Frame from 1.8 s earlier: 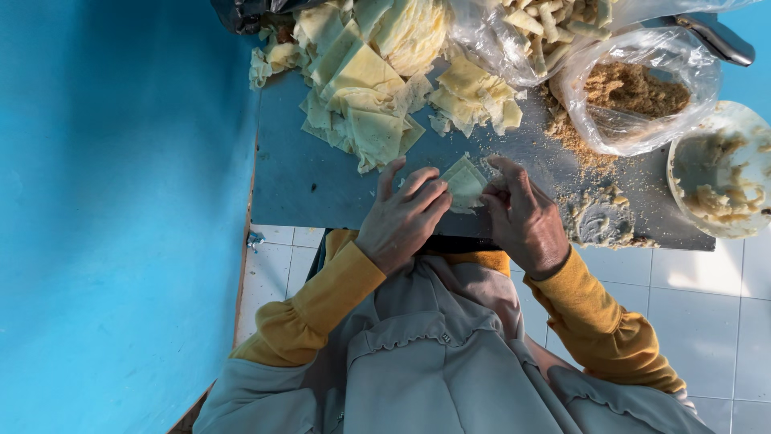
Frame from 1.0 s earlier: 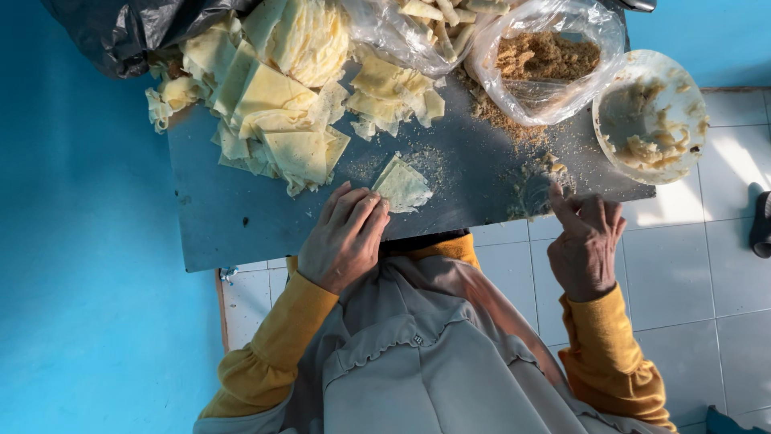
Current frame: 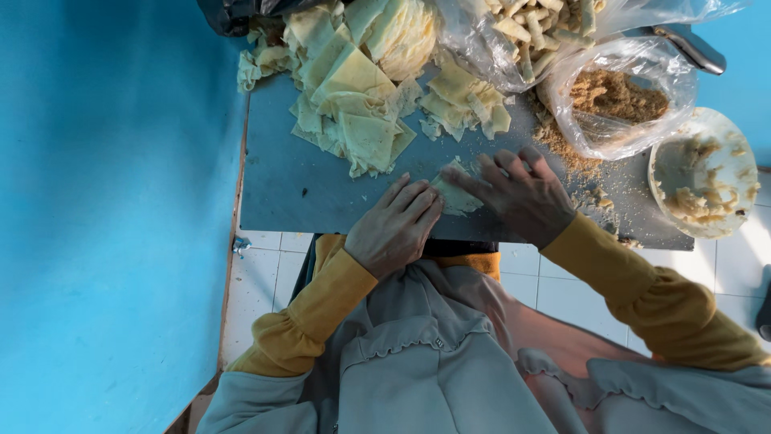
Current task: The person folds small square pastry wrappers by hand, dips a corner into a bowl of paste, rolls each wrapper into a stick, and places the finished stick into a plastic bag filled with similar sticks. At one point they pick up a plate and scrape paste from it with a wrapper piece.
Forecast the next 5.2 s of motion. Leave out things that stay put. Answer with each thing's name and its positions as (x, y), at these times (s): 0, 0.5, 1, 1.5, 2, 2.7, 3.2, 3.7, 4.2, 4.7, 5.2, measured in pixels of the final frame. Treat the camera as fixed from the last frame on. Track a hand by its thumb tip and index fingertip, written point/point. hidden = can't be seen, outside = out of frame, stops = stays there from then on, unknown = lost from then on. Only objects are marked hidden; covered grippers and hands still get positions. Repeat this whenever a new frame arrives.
small square pastry wrapper: (454, 189) (452, 201) (468, 195) (467, 197) (457, 195) (466, 201) (468, 200) (471, 200) (468, 197) (474, 188) (476, 186)
left hand: (430, 221)/(439, 197) (421, 230)/(431, 206) (441, 226)/(449, 207) (443, 212)/(435, 204) (440, 212)/(432, 201) (431, 211)/(430, 195) (444, 213)/(434, 199) (453, 210)/(451, 206) (456, 227)/(466, 215) (463, 215)/(471, 203) (455, 212)/(463, 192)
right hand: (480, 195)/(447, 170) (483, 193)/(448, 173) (617, 119)/(595, 119) (616, 84)/(630, 74) (459, 211)/(460, 198) (492, 211)/(496, 197) (497, 206)/(498, 186) (495, 215)/(495, 187) (490, 218)/(493, 185) (483, 199)/(475, 162) (495, 197)/(486, 168)

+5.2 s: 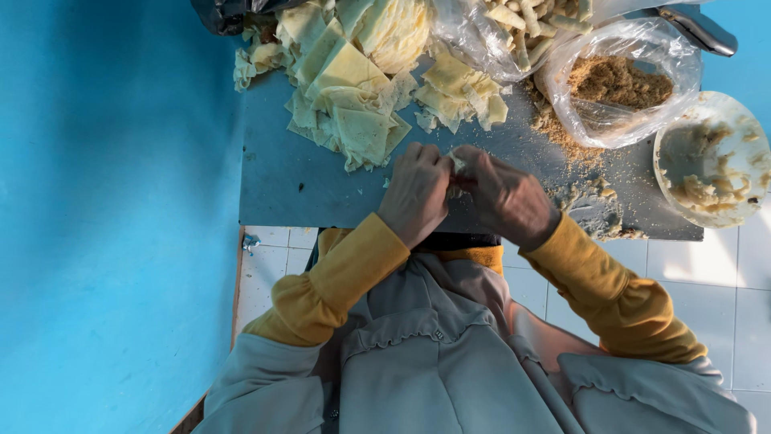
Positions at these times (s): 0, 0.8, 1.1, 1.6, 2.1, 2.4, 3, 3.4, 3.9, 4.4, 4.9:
small square pastry wrapper: (455, 166) (456, 166) (453, 168) (454, 172) (459, 140) hidden hidden hidden hidden hidden hidden
left hand: (439, 194)/(446, 174) (441, 186)/(444, 173) (441, 198)/(443, 177) (438, 191)/(422, 163) (431, 194)/(422, 169) (428, 182)/(422, 176) (432, 189)/(425, 176) (422, 182)/(419, 178) (433, 195)/(439, 175) (432, 200)/(440, 188) (434, 201)/(445, 187)
right hand: (475, 177)/(463, 146) (472, 169)/(467, 127) (474, 182)/(465, 152) (473, 191)/(465, 141) (465, 138)/(498, 96) (628, 21)/(629, 8) (570, 101)/(582, 85) (464, 194)/(446, 174) (477, 169)/(472, 151) (474, 181)/(468, 154) (471, 180)/(464, 151)

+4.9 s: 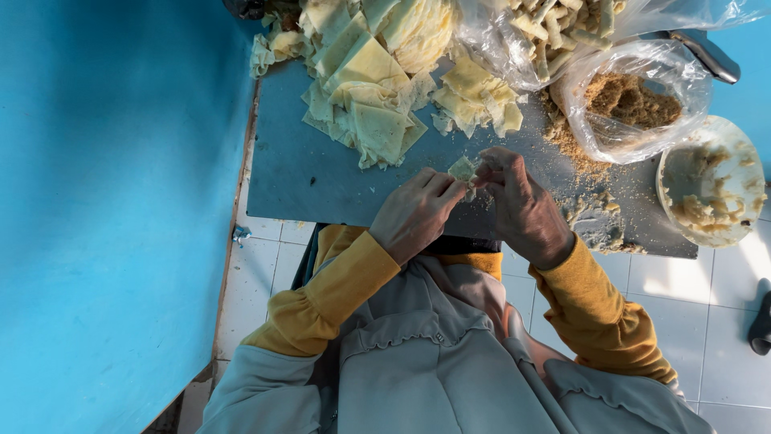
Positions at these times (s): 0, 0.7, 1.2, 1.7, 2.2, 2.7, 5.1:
left hand: (447, 204)/(460, 190) (451, 195)/(459, 178) (453, 198)/(459, 177) (447, 181)/(456, 169) (448, 183)/(450, 171) (452, 195)/(445, 166) (426, 161)/(409, 116)
right hand: (487, 185)/(484, 155) (479, 174)/(480, 134) (481, 175)/(485, 124) (479, 180)/(487, 135) (483, 176)/(483, 129) (475, 196)/(481, 149) unknown

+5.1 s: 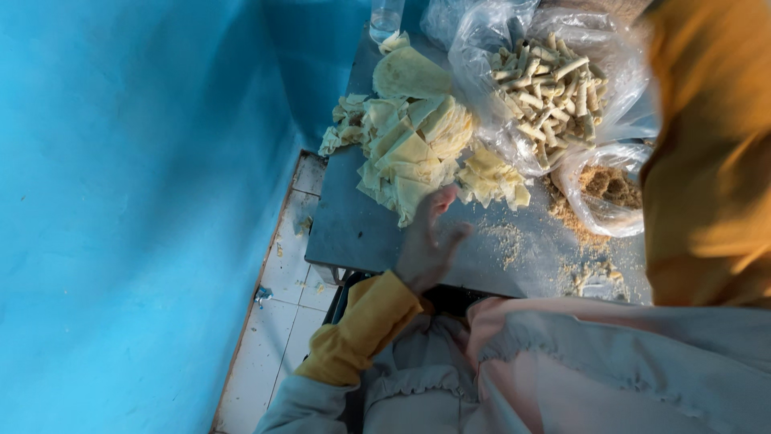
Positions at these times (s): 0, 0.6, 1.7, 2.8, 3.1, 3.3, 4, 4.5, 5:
black plastic bag: hidden (165, 179) (218, 162) outside outside (458, 2) (468, 41) stops
large rounded pastry sheet: (410, 76) (398, 60) (396, 68) (396, 68) (396, 68) (396, 68) (422, 25) hidden hidden
left hand: (464, 224)/(452, 191) (161, 190)/(149, 166) (227, 175)/(229, 151) (409, 166)/(402, 138) (341, 171)/(337, 157) (344, 172)/(343, 160) (380, 182)/(385, 176) (388, 188)/(391, 182) (398, 191)/(401, 183)
right hand: (453, 48)/outside (408, 76)/(394, 30) (409, 97)/(406, 23) (509, 11)/outside unknown

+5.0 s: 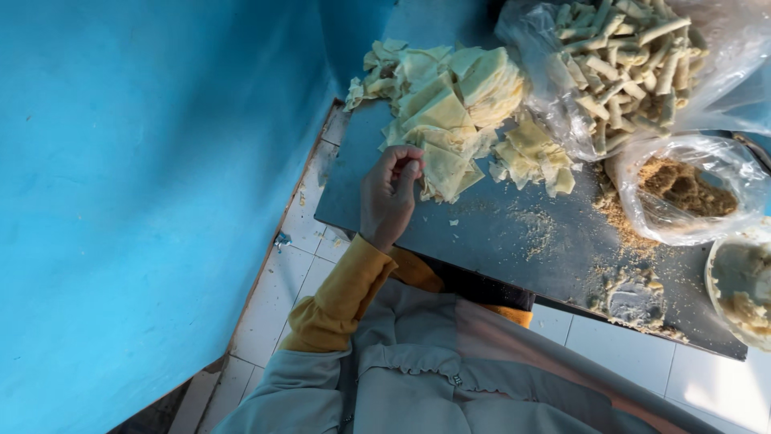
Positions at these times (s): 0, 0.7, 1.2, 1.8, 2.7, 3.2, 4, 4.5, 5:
small square pastry wrapper: hidden hidden hidden (441, 164) (478, 201) (481, 235) (484, 242) stops
left hand: (415, 162)/(420, 154) (414, 162)/(420, 153) (409, 159)/(416, 151) (424, 174)/(420, 146) (465, 198)/(478, 201) (447, 215)/(460, 188) (461, 279)/(474, 250) stops
right hand: (665, 165)/(722, 93) (716, 191)/outside (759, 214)/outside (456, 163)/(460, 135) (503, 214)/(508, 183) (504, 263)/(493, 238) (648, 338)/(639, 286) (639, 329)/(616, 289) (658, 350)/(638, 298)

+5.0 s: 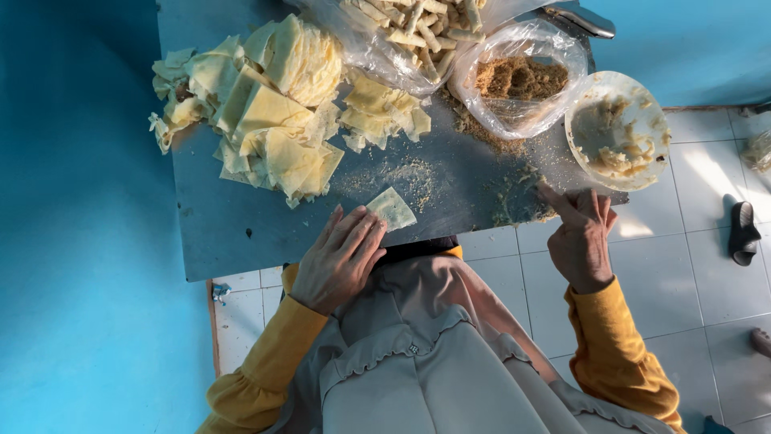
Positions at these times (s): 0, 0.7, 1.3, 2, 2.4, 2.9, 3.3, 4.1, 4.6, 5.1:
small square pastry wrapper: (390, 211) (395, 211) (392, 210) (392, 209) (386, 209) (399, 208) (396, 210) (394, 202) (400, 194) (397, 201)
left hand: (384, 251)/(383, 223) (390, 252)/(388, 227) (390, 253)/(391, 226) (375, 219)/(359, 204) (376, 217)/(365, 211) (386, 217)/(380, 213) (387, 232)/(394, 211) (388, 227)/(391, 211) (380, 204)/(384, 195) (381, 209)/(386, 200)
right hand: (576, 226)/(542, 190) (455, 203)/(411, 195) (440, 220)/(405, 206) (515, 62)/(521, 53) (394, 223)/(384, 208) (432, 215)/(421, 203) (409, 234)/(404, 200) (409, 215)/(405, 196) (414, 200)/(405, 181) (410, 199)/(402, 169)

